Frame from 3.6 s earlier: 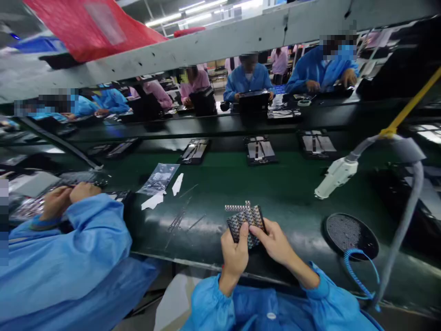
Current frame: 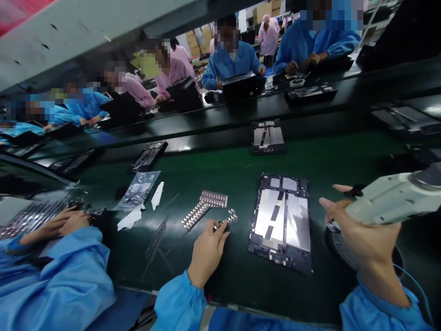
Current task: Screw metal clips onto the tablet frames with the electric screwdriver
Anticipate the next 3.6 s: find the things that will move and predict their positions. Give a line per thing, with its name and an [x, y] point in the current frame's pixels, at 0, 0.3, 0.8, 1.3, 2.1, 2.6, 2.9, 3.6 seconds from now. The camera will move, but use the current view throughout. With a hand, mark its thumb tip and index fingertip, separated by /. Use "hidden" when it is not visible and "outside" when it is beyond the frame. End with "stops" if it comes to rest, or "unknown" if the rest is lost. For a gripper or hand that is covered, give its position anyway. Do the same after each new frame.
white electric screwdriver: [389, 200] [387, 198] [354, 201] [387, 206] [428, 190] hidden outside [433, 195]
black tablet frame with silver panels: [282, 221] [282, 221] [282, 221] [286, 220] [301, 216] stops
narrow strip of metal clips: [229, 219] [237, 219] [236, 226] [220, 224] stops
left hand: [223, 231]/[225, 221] [235, 224]/[231, 216] [240, 222]/[237, 218] [251, 220]/[252, 220] [289, 246]/[300, 242] [293, 252]/[296, 251] [289, 250]/[295, 248] unknown
right hand: [322, 199]/[341, 215] [322, 198]/[336, 189] [309, 200]/[317, 182] [328, 206]/[338, 197] [362, 189]/[373, 184] unknown

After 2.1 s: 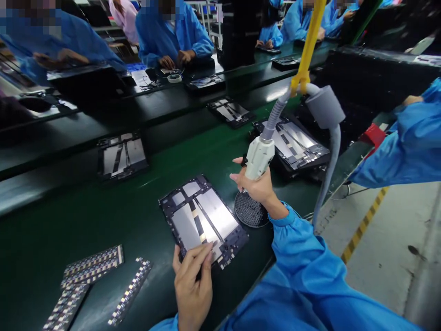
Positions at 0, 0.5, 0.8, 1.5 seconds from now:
white electric screwdriver: [258, 159] outside [279, 154] [265, 159]
left hand: [208, 256]/[215, 245] [213, 259]/[215, 257] [207, 262]/[212, 255] unknown
right hand: [232, 173]/[237, 166] [318, 130]/[332, 103] [247, 167]/[253, 160] [239, 170]/[244, 166]

